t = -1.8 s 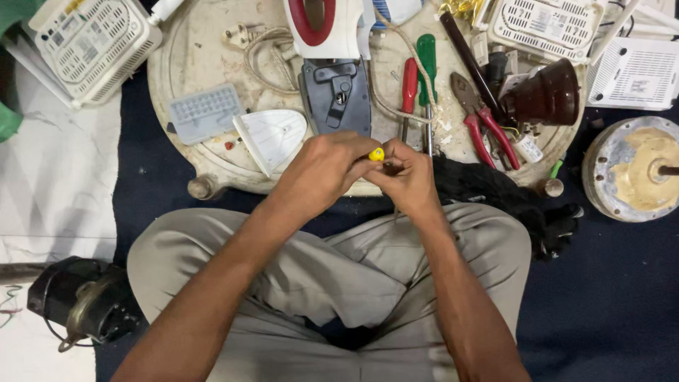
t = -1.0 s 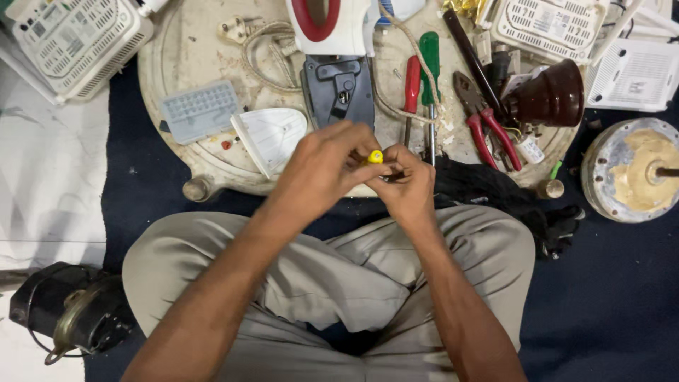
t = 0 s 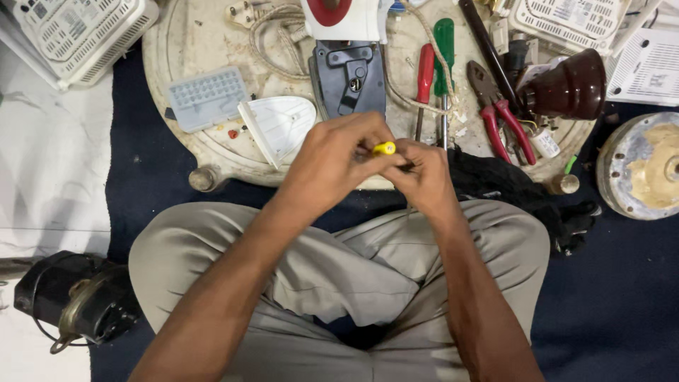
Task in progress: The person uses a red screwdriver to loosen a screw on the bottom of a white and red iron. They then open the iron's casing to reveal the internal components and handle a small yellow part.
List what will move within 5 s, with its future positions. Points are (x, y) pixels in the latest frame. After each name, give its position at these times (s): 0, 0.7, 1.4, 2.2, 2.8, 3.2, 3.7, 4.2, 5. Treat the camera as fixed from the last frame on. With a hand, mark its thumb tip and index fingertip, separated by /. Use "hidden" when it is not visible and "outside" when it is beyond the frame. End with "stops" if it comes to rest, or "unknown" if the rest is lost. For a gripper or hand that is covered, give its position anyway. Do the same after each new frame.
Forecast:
small yellow-handled screwdriver: (384, 150) (380, 148) (382, 141) (383, 139) (393, 152) (401, 153) (394, 144) (389, 137) (396, 144)
left hand: (398, 158)/(382, 144) (384, 159)/(399, 136) (388, 147)/(391, 129) (390, 152)/(390, 137) (393, 160)/(399, 141) (397, 166)/(393, 148) (389, 158)/(401, 126) (399, 140)/(384, 124) (406, 159)/(408, 133)
right hand: (380, 162)/(384, 150) (382, 159)/(382, 140) (381, 161)/(382, 147) (380, 154)/(390, 144) (382, 161)/(391, 150) (388, 161)/(389, 147) (384, 161)/(384, 149) (387, 149)/(392, 144) (390, 157)/(392, 143)

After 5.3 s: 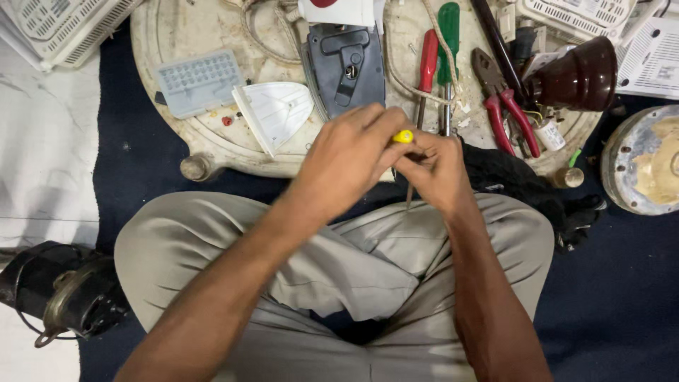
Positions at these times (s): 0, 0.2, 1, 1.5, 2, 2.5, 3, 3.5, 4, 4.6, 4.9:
small yellow-handled screwdriver: (402, 137) (390, 132) (396, 143) (397, 144) (379, 135) (389, 132) (392, 133) (389, 132) (404, 132) (388, 129) (399, 138)
small dark metal component: (418, 159) (410, 156) (410, 160) (407, 164) (403, 158) (406, 157) (406, 160) (400, 163) (409, 163) (407, 161) (414, 164)
left hand: (404, 146)/(399, 123) (398, 136)/(384, 122) (394, 155)/(387, 141) (393, 155)/(404, 135) (395, 138)/(372, 124) (407, 136)/(375, 124) (402, 140)/(382, 124) (402, 142)/(385, 126) (414, 145)/(394, 126) (408, 138)/(387, 120) (409, 156)/(417, 126)
right hand: (391, 154)/(392, 146) (387, 154)/(383, 145) (384, 156)/(391, 148) (384, 161)/(381, 145) (379, 155)/(379, 137) (380, 154)/(382, 138) (383, 153)/(382, 141) (380, 158)/(381, 144) (385, 160)/(385, 144) (385, 159)/(386, 149) (390, 160)/(390, 141)

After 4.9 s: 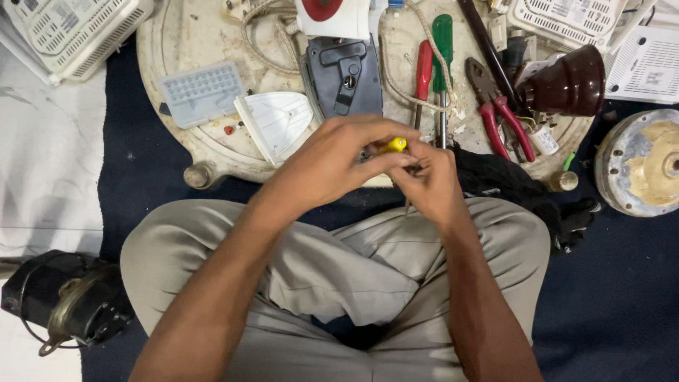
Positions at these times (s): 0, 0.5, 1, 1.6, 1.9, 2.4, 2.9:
left hand: (404, 162)/(412, 134) (403, 162)/(418, 124) (402, 162)/(412, 125) (393, 137)/(408, 121) (397, 151)/(395, 125) (395, 154)/(390, 123) (398, 163)/(408, 122)

